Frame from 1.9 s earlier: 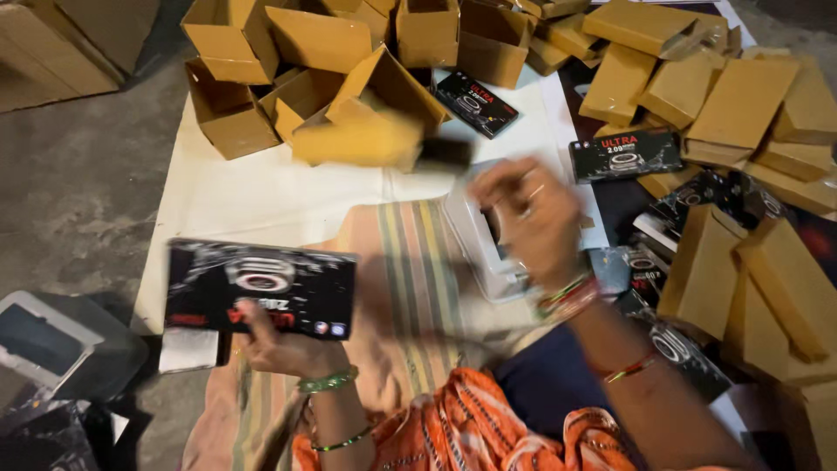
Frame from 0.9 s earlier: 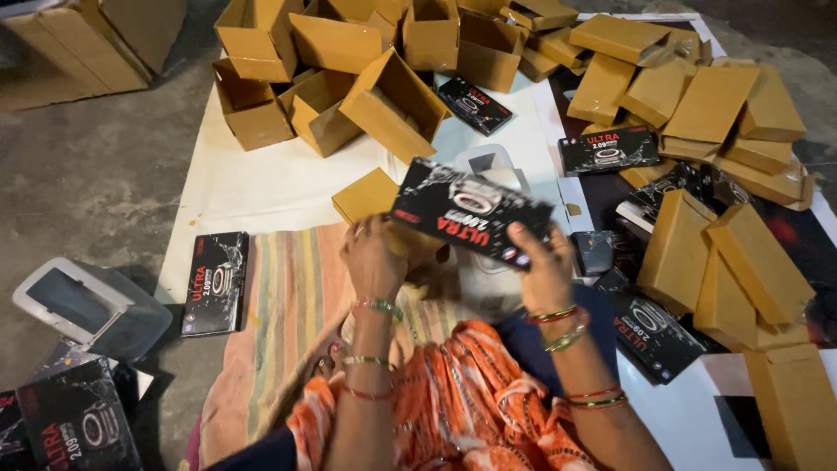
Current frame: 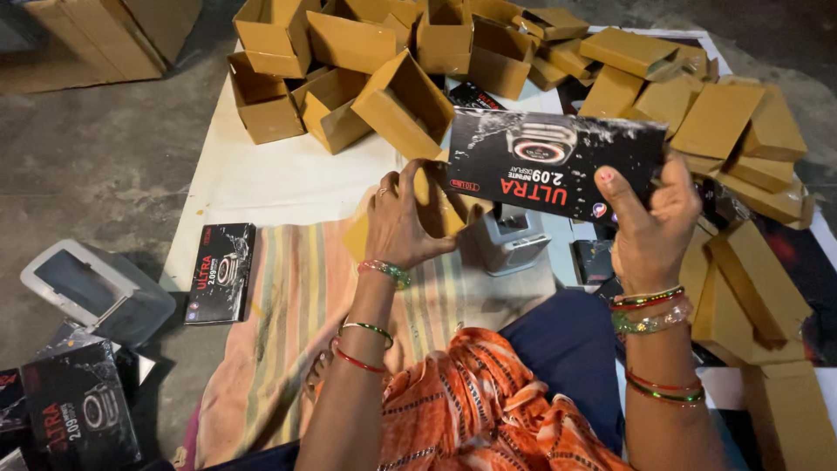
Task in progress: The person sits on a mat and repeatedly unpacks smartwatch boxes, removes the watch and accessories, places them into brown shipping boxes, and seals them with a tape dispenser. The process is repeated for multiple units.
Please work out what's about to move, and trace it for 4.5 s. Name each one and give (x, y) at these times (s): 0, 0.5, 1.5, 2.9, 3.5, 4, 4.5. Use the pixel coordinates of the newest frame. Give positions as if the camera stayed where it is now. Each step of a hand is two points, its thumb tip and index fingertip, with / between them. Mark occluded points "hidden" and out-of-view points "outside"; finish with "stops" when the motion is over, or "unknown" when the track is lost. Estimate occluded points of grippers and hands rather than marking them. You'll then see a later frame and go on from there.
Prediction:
black ULTRA smartwatch box: (556, 164) (501, 139) (418, 179) (408, 190) hidden hidden hidden
left hand: (455, 242)/(418, 157) (461, 236)/(410, 154) (443, 228)/(387, 151) (377, 181)/(377, 172) (386, 194)/(390, 179) (407, 200)/(388, 185) (405, 196)/(392, 183)
right hand: (602, 172)/(630, 139) (539, 142)/(565, 86) (433, 177)/(436, 144) (424, 198)/(416, 173) (429, 203)/(418, 177) (418, 199)/(412, 179) (485, 197)/(489, 180)

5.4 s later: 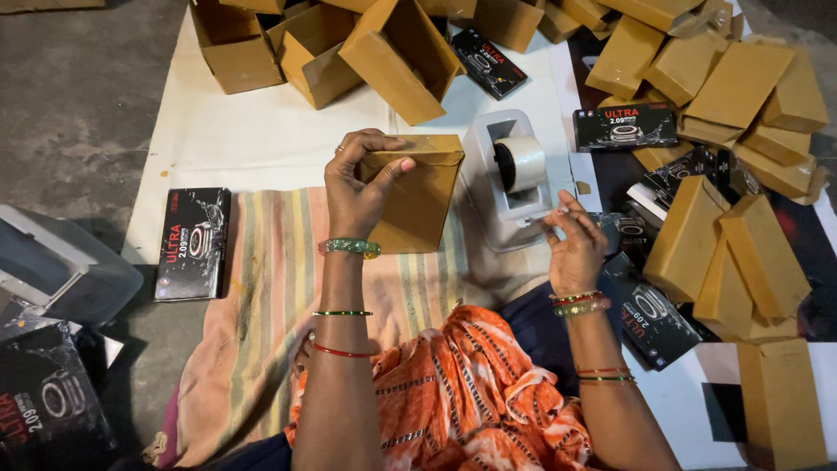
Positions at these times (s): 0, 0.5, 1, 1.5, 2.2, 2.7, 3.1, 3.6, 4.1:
strip of clear tape: (544, 209) (539, 219) (537, 227) (550, 241) (417, 169) (420, 167) (418, 160) (419, 163) hidden
left hand: (412, 163)/(396, 147) (410, 162)/(396, 147) (409, 163)/(394, 148) (407, 164)/(394, 147) (400, 168)/(403, 150) (416, 171)/(404, 155) (410, 167)/(403, 157) (417, 188)/(404, 158) (405, 182)/(401, 153)
right hand: (559, 215)/(556, 209) (547, 233)/(544, 229) (548, 240)/(544, 240) (553, 238)/(560, 237) (421, 181)/(425, 177) (417, 174)/(475, 186) (418, 169)/(427, 147) (418, 180)/(438, 157) (432, 189)/(445, 131)

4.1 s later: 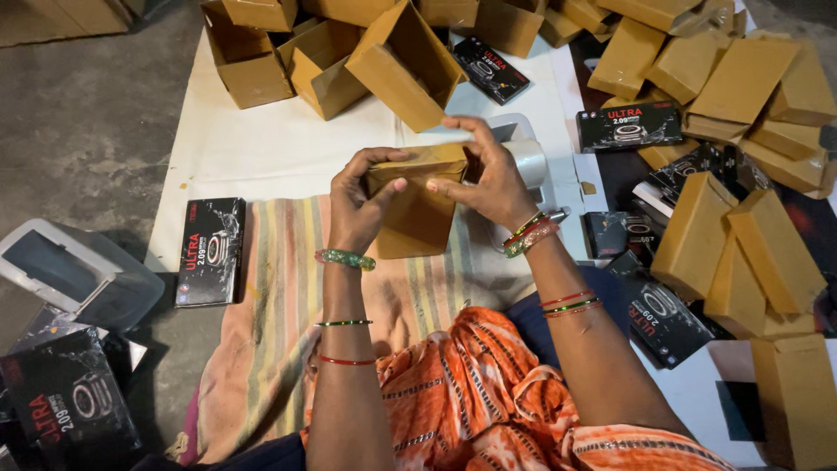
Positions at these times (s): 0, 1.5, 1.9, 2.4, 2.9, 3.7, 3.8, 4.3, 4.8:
brown cardboard shipping box: (416, 201) (395, 210) (410, 196) (404, 209) (412, 204) (410, 222) (408, 220) (417, 220) (427, 223)
left hand: (407, 181)/(403, 153) (363, 226)/(338, 226) (360, 223)/(350, 222) (367, 223)/(340, 220) (342, 213)/(332, 190) (391, 207)/(367, 181) (399, 210)/(379, 180) (411, 206)/(352, 183) (366, 221)/(344, 221)
right hand: (433, 187)/(444, 130) (404, 180)/(423, 140) (374, 230)/(380, 189) (417, 175)/(437, 143) (463, 193)/(463, 186) (399, 204)/(400, 171) (403, 198)/(414, 162) (419, 220)/(455, 180) (412, 272)/(443, 208)

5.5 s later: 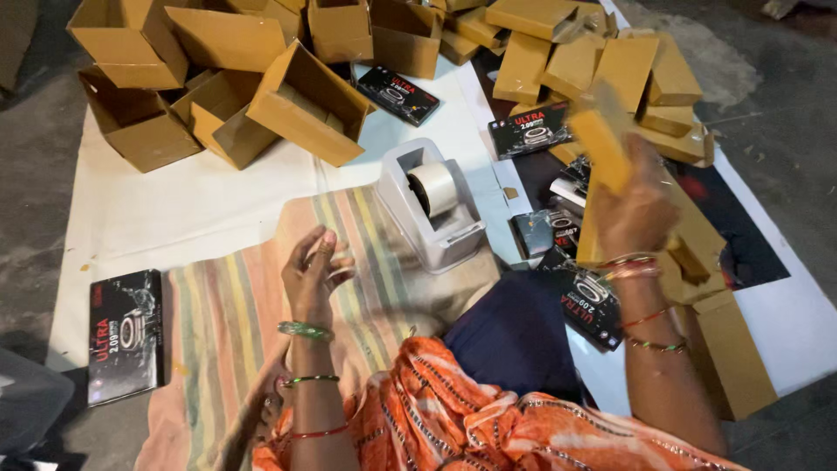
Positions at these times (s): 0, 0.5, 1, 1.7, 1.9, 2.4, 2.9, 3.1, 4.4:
brown cardboard shipping box: (604, 141) (652, 221) (647, 234) stops
black ULTRA smartwatch box: (586, 298) (586, 298) (585, 300) (344, 275) (322, 274) (324, 263) (331, 261) (335, 259) (349, 252)
left hand: (328, 236)/(322, 226) (356, 256)/(352, 251) (363, 259)/(357, 252) (300, 252)/(339, 239) (296, 260)/(339, 240) (329, 256)/(333, 239) (336, 261)/(337, 245) (335, 261)/(334, 247) (257, 261)/(246, 251)
right hand: (601, 183)/(633, 134) (573, 232)/(588, 219) (547, 261)/(540, 232) (366, 233)/(370, 142) (305, 255)/(323, 171) (350, 280)/(357, 231) (351, 279)/(357, 232) (351, 280)/(360, 233) (378, 260)/(399, 218)

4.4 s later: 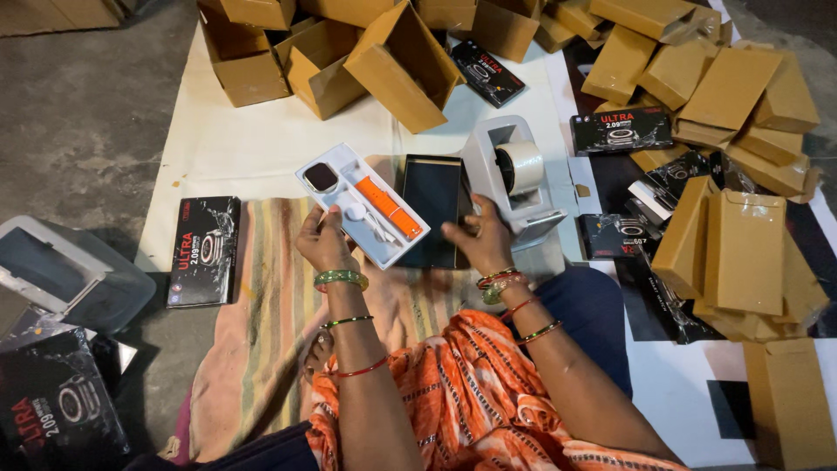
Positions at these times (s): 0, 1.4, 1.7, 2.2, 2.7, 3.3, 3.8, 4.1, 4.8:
black ULTRA smartwatch box: (432, 212) (433, 236) stops
white plastic tray: (362, 205) (442, 208) (425, 197) (432, 188) (456, 180) (466, 186) (443, 210) (449, 204) (457, 200)
smartwatch body: (320, 177) (407, 175) (419, 160) (419, 175) (418, 186) (363, 190) (360, 195) (351, 194) (340, 187)
orange watch straps: (388, 208) (456, 205) (416, 228) (419, 228) (417, 231) (374, 235) (370, 239) (364, 240) (353, 239)
white charging cable: (370, 222) (436, 222) (445, 221) (455, 221) (450, 234) (450, 234) (450, 234) (433, 231) (410, 227)
left hand: (335, 206)/(326, 195) (386, 185)/(388, 165) (387, 184)/(413, 174) (388, 191)/(410, 180) (384, 193)/(406, 174) (334, 202)/(347, 178) (332, 204)/(346, 181) (322, 208)/(334, 183) (312, 203)/(323, 175)
right hand: (446, 229)/(474, 192) (473, 230)/(467, 213) (422, 252)/(435, 210) (473, 233)/(475, 193) (500, 232)/(505, 202) (505, 223)/(509, 197) (470, 250)/(477, 229) (431, 248)/(428, 228) (408, 240)/(416, 234)

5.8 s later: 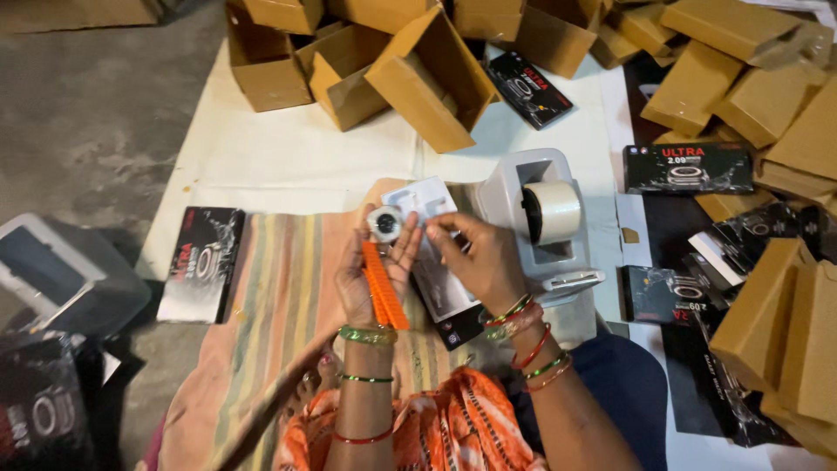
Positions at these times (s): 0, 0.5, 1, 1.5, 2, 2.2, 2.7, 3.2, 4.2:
smartwatch body: (385, 224) (410, 249) (405, 238) (438, 193) (413, 193) (411, 197) (404, 205) stops
orange watch straps: (383, 284) (399, 301) (390, 287) (373, 260) (389, 287) (396, 291) (400, 286) (403, 279) (424, 230)
left hand: (353, 233)/(374, 206) (385, 242)/(402, 249) (385, 221)/(390, 247) (389, 201)/(403, 209) (368, 225)/(377, 218) (374, 228)/(383, 227) (364, 225)/(378, 224) (358, 214)/(373, 226) (412, 223)/(424, 227)
right hand: (434, 237)/(436, 230) (410, 249)/(409, 223) (404, 256)/(398, 219) (445, 193)/(437, 195) (423, 192)/(424, 182) (422, 198)/(423, 183) (426, 216)/(427, 202) (402, 253)/(413, 265) (440, 241)/(438, 241)

